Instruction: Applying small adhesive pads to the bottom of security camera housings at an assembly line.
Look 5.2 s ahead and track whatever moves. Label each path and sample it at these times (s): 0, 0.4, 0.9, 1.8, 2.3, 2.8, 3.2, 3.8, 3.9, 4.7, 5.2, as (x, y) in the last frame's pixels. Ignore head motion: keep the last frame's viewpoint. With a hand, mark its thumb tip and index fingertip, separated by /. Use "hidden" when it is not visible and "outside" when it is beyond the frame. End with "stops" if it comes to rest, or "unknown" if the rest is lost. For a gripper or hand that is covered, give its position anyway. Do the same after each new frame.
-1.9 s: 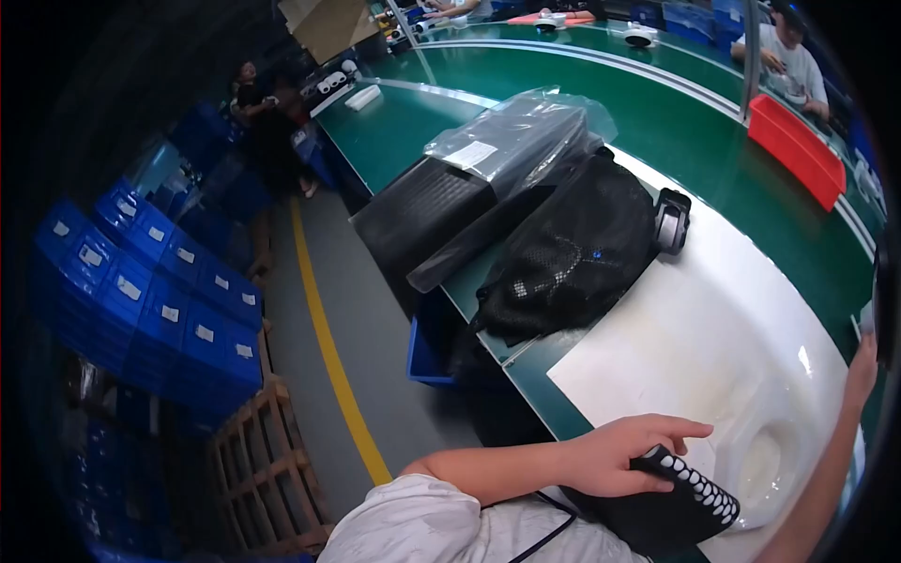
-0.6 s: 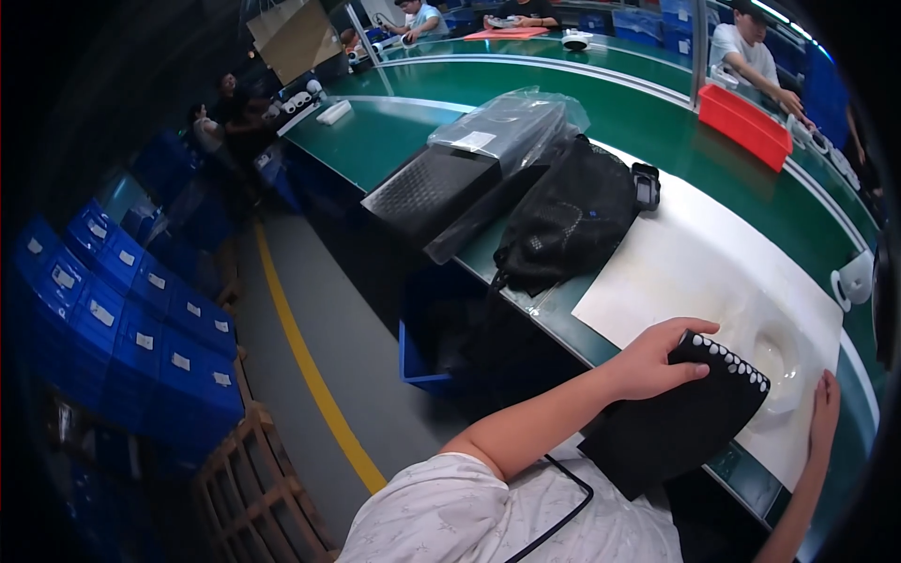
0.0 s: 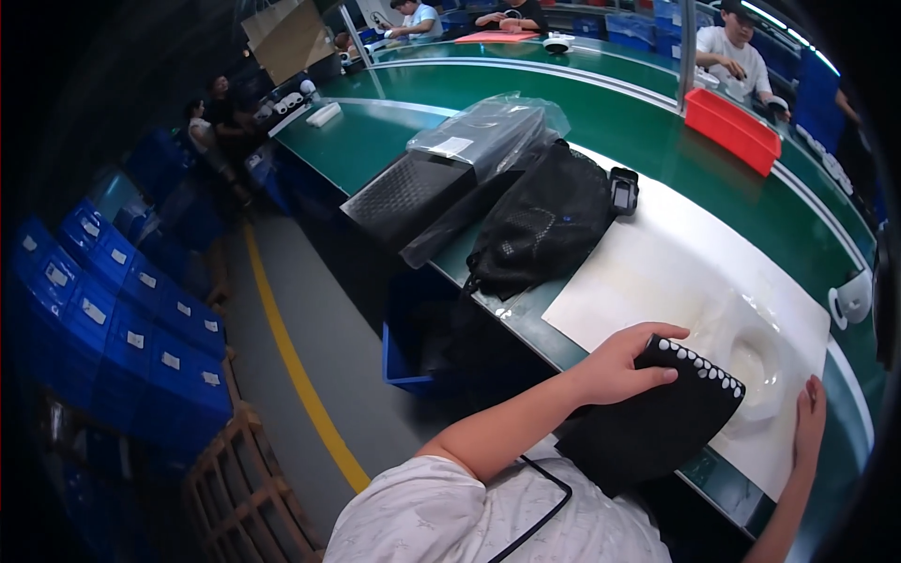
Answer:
black sheet of white adhesive pads: (657, 414) (660, 410) (666, 409) (661, 402) (658, 404) (658, 402) (655, 393) (656, 395) (654, 401) (672, 410) (668, 410)
left hand: (668, 376)/(685, 333) (664, 372)/(681, 332) (664, 374)/(677, 336) (648, 383)/(653, 342) (649, 380)/(642, 341) (644, 380)/(654, 346) (646, 365)/(655, 338) (648, 364)/(656, 343) (646, 370)/(654, 347) (667, 383)/(681, 354) (651, 388)/(666, 361)
right hand: (806, 396)/(811, 379) (799, 406)/(807, 381) (796, 412)/(805, 383) (788, 413)/(800, 389) unknown

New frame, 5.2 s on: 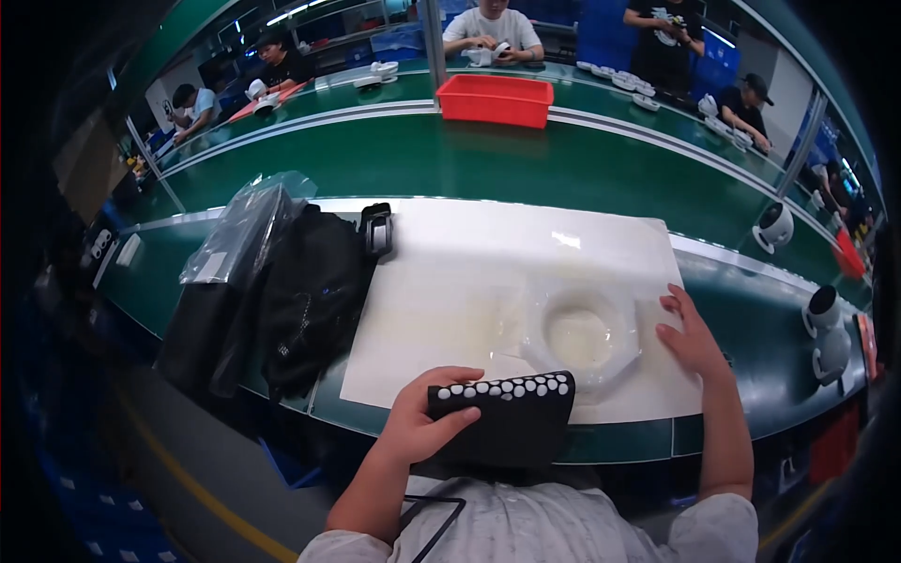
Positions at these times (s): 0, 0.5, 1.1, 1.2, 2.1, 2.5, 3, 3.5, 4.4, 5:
black sheet of white adhesive pads: (504, 424) (508, 430) (513, 430) (514, 431) (494, 423) (489, 424) (491, 423) (496, 421) (482, 419) (486, 416)
left hand: (474, 413)/(476, 380) (488, 414)/(490, 377) (492, 414)/(493, 384) (491, 415)/(490, 384) (458, 422)/(450, 400) (455, 420)/(442, 382) (456, 421)/(445, 399) (459, 423)/(447, 400) (452, 412)/(444, 377) (458, 407)/(453, 374)
right hand: (661, 330)/(670, 289) (673, 334)/(676, 288) (675, 336)/(676, 292) (673, 332)/(674, 296) (732, 517)/(764, 519) (753, 470)/(786, 467) (738, 484)/(748, 498) (737, 444)/(740, 461) (756, 461)/(759, 484) (757, 499)/(772, 505)

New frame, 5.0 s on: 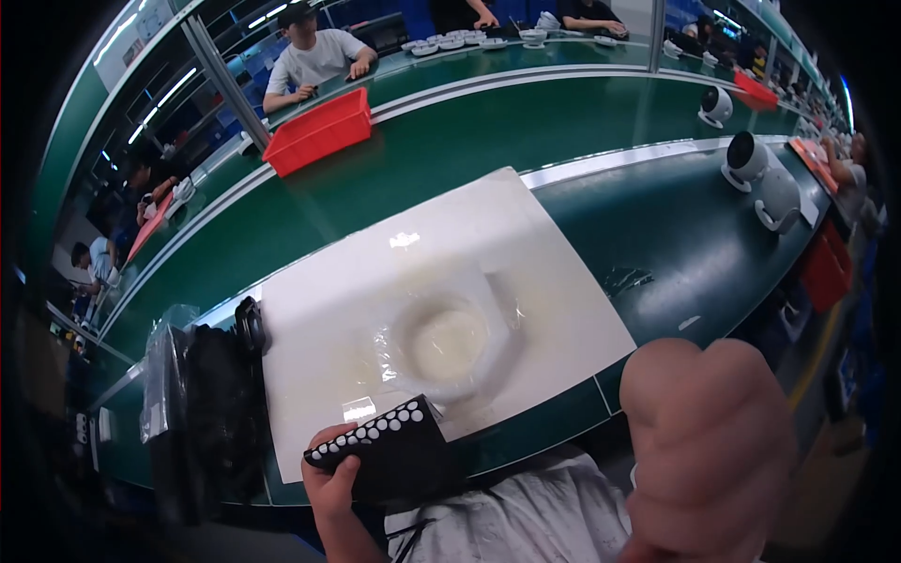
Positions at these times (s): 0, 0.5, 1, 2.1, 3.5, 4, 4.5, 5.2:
black sheet of white adhesive pads: (390, 456) (385, 469) (378, 414) (415, 371) (417, 381) (418, 380) stops
left hand: (356, 461)/(346, 431) (354, 480)/(343, 453) (324, 366)/(321, 333) (358, 305)/(362, 295) unknown
right hand: outside (624, 535)/(632, 539) (463, 242)/(452, 228) (414, 263)/(409, 251) (411, 259)/(405, 261) (411, 259)/(408, 258) stops

